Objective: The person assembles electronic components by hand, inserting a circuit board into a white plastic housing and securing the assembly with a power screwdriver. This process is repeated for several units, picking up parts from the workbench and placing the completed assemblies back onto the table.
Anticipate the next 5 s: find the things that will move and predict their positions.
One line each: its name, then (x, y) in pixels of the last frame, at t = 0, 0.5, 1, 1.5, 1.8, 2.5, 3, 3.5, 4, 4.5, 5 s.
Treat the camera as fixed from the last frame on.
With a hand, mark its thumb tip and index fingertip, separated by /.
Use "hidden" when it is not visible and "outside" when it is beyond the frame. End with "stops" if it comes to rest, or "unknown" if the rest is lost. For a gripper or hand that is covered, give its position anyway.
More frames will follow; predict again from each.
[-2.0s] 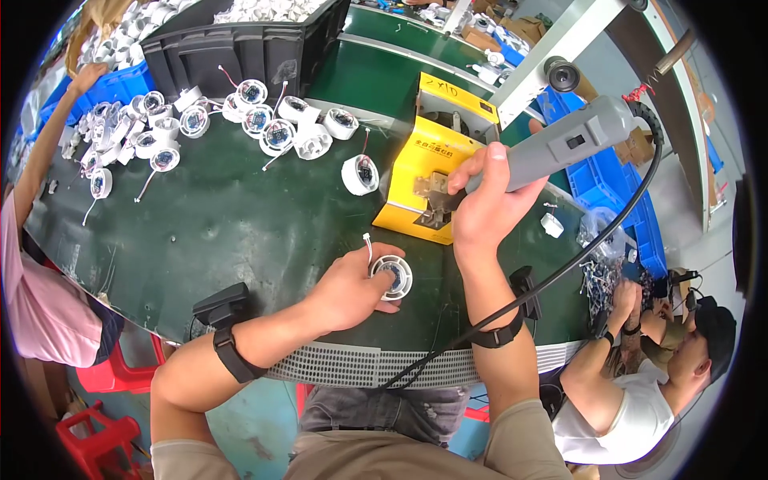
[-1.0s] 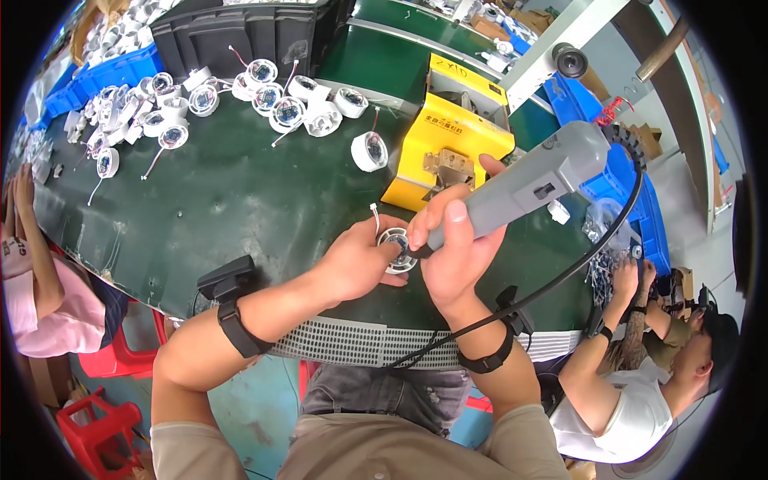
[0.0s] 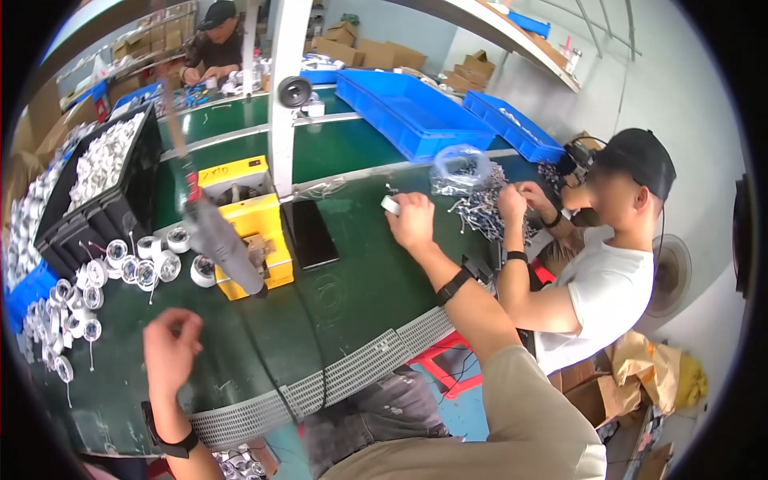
gray power screwdriver: (223, 246) (223, 246) (223, 246) (223, 246) (223, 246) (223, 246) (223, 246) (223, 246) (208, 237) (262, 186) (273, 226)
round white housing with wired board: (178, 333) (110, 316) stops
round white housing with wired board: (391, 205) (272, 342) (247, 338) (252, 336) (254, 333) (239, 326) (259, 328) (266, 327) (266, 334) (266, 331) (261, 329)
left hand: (194, 324)/(195, 324) (253, 321)/(270, 306) (214, 309)/(257, 321) (224, 307)/(261, 316) (226, 307)/(258, 305) (215, 313)/(235, 302) (244, 322)/(255, 298) (270, 327)/(269, 302) (270, 329)/(267, 319) (272, 328)/(274, 314) (267, 325)/(269, 312)
right hand: (391, 213)/(396, 201) (268, 361)/(264, 326) (277, 323)/(278, 332) (270, 347)/(280, 348) (268, 341)/(285, 351) (279, 332)/(272, 318) (276, 329)/(269, 314) (271, 322)/(264, 307) (228, 265)/(251, 204) (259, 186)/(268, 166) (262, 234)/(268, 205)

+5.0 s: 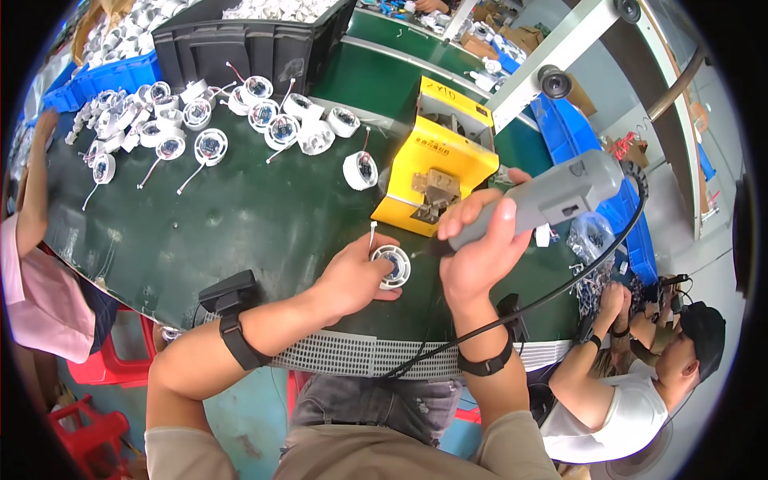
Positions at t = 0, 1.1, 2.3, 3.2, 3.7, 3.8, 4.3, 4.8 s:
gray power screwdriver: (538, 202) (447, 161) stops
round white housing with wired board: (390, 266) (246, 152) (214, 126) stops
round white housing with wired board: (542, 235) (542, 235) (393, 280) (393, 269) (397, 267) (391, 258) (405, 271) (411, 273)
left hand: (392, 264)/(397, 252) (261, 167)/(235, 112) (405, 305)/(420, 262) (399, 239)/(412, 247) (397, 240)/(417, 241) (386, 230)/(408, 228) (411, 265)/(421, 232) (411, 264)/(420, 226)
right hand: (508, 195)/(508, 168) (506, 195)/(534, 186) (433, 281)/(422, 276) (417, 285)/(421, 289) (425, 274)/(429, 264) (429, 275)/(444, 253) (421, 288)/(423, 271) (415, 282)/(445, 257)

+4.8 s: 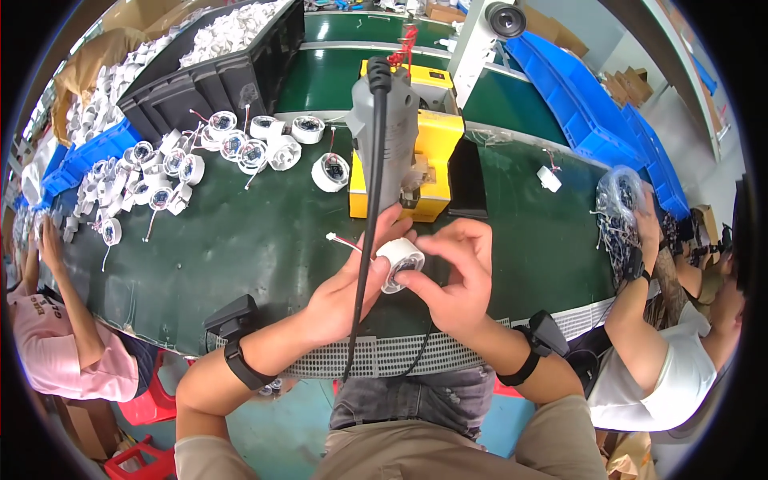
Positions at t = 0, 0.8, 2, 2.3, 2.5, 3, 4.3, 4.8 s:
gray power screwdriver: (384, 142) (445, 111) (501, 134) (482, 168) (470, 175) (440, 188) (374, 149) (374, 149)
round white housing with wired board: (400, 264) (380, 263) (375, 255) (375, 255) (374, 255) (352, 252) (209, 179) (209, 179)
round white housing with wired board: (550, 179) (550, 179) (550, 179) (550, 179) (550, 179) (550, 179) (372, 294) (372, 273)
left hand: (384, 257)/(395, 214) (384, 257)/(387, 237) (378, 250)/(386, 237) (377, 248)/(386, 237) (376, 248)/(384, 237) (349, 240)/(350, 226) (364, 274)/(396, 268) (359, 230)/(391, 244)
right hand: (403, 273)/(425, 242) (387, 158)/(434, 97) (463, 129)/(450, 113) (440, 179)/(429, 150) (429, 184)/(417, 156) (428, 228)/(406, 173) (408, 266)/(396, 267) (396, 294)/(396, 288)

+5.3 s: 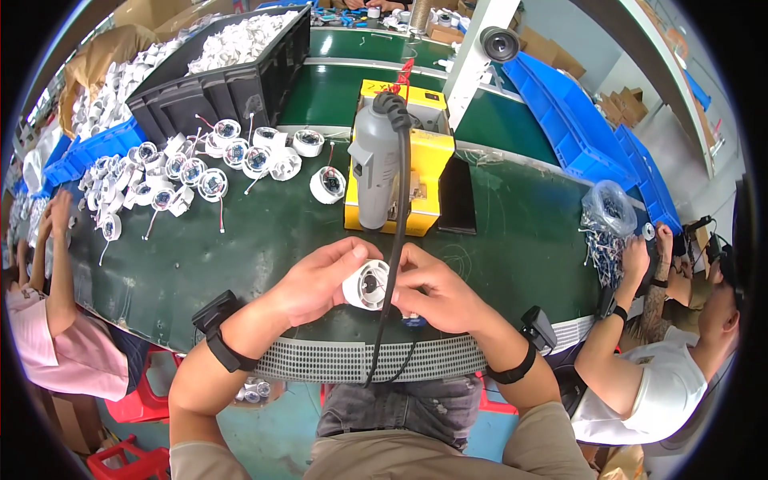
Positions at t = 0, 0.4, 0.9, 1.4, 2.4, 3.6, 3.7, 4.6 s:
gray power screwdriver: (377, 162) (377, 162) (377, 162) (377, 162) (480, 120) (443, 193) (443, 192) (370, 160)
round white housing with wired board: (367, 284) (362, 266) (381, 277) (379, 282) (372, 274) (366, 263) (366, 262) (217, 180)
round white housing with wired board: hidden hidden hidden hidden (521, 204) (521, 204) (521, 204) (475, 236)
left hand: (360, 245)/(381, 260) (358, 243)/(378, 245) (373, 275)/(393, 238) (375, 271)/(392, 227) (376, 272)/(380, 257) (369, 255)/(377, 247) (370, 255)/(378, 246) (390, 285)/(400, 266)
right hand: (390, 299)/(386, 300) (407, 273)/(414, 263) (393, 279)/(392, 264) (388, 280)/(401, 268) (449, 122)/(457, 103) (420, 203)/(418, 174) (420, 203)/(417, 175) (461, 257)/(484, 217)

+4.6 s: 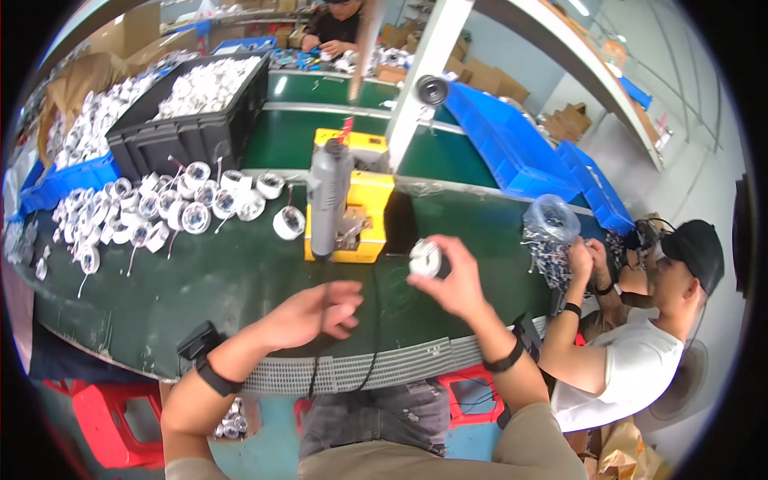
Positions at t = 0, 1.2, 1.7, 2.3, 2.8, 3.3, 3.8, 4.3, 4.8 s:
gray power screwdriver: (328, 196) (328, 196) (328, 196) (328, 196) (328, 196) (336, 194) (414, 162) (408, 162) (406, 188)
round white housing with wired board: (425, 259) (343, 304) (330, 284) (340, 287) (350, 295) (330, 300) (330, 293) stops
left hand: (353, 306)/(360, 290) (333, 274)/(360, 286) (323, 267)/(339, 252) (331, 282)/(347, 254) (340, 295)/(345, 250) (337, 295)/(337, 286) (335, 289)/(340, 278) stops
right hand: (415, 279)/(432, 242) (356, 312)/(361, 312) (377, 295)/(380, 287) (358, 299)/(354, 289) (356, 289)/(366, 270) (321, 224)/(358, 179) (393, 168)/(413, 146) (385, 169)/(403, 147) (380, 198)/(396, 175)

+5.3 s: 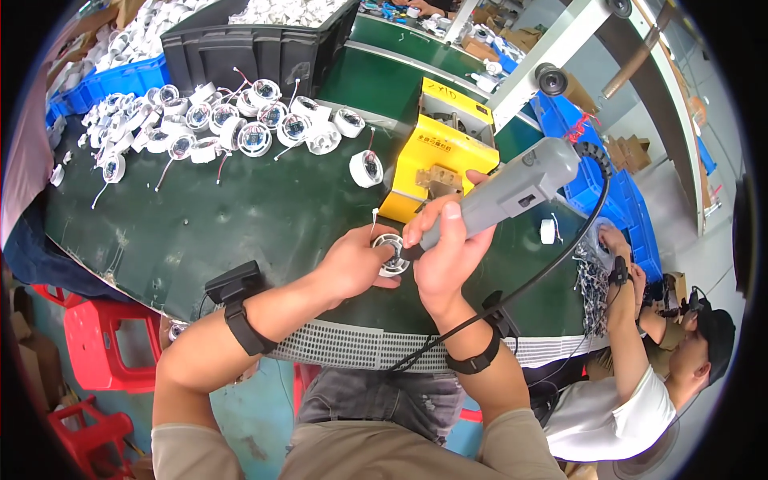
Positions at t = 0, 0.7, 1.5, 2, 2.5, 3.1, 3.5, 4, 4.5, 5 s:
gray power screwdriver: (498, 196) (445, 158) (445, 158) (445, 158) (445, 158) (445, 158) (445, 158) (550, 144) (539, 137) (517, 199)
round white housing with wired board: (390, 254) (258, 129) (225, 200) stops
round white housing with wired board: (547, 232) (547, 232) (410, 272) (409, 279) (414, 265) (423, 273) (405, 271) (394, 262) stops
left hand: (392, 246)/(400, 243) (277, 155)/(245, 128) (421, 268)/(434, 251) (412, 248)/(435, 253) (414, 263)/(428, 236) (422, 286)/(447, 237) (413, 267)/(419, 253) (394, 257)/(397, 246) (395, 255)/(396, 246) (393, 250)/(395, 243)
right hand: (451, 202)/(470, 171) (541, 205)/(574, 194) (448, 282)/(440, 285) (421, 291)/(429, 291) (454, 279)/(453, 269) (443, 268)/(462, 251) (426, 235)/(472, 194) (504, 131)/(526, 121) (490, 131)/(512, 123) (464, 199)/(487, 171)

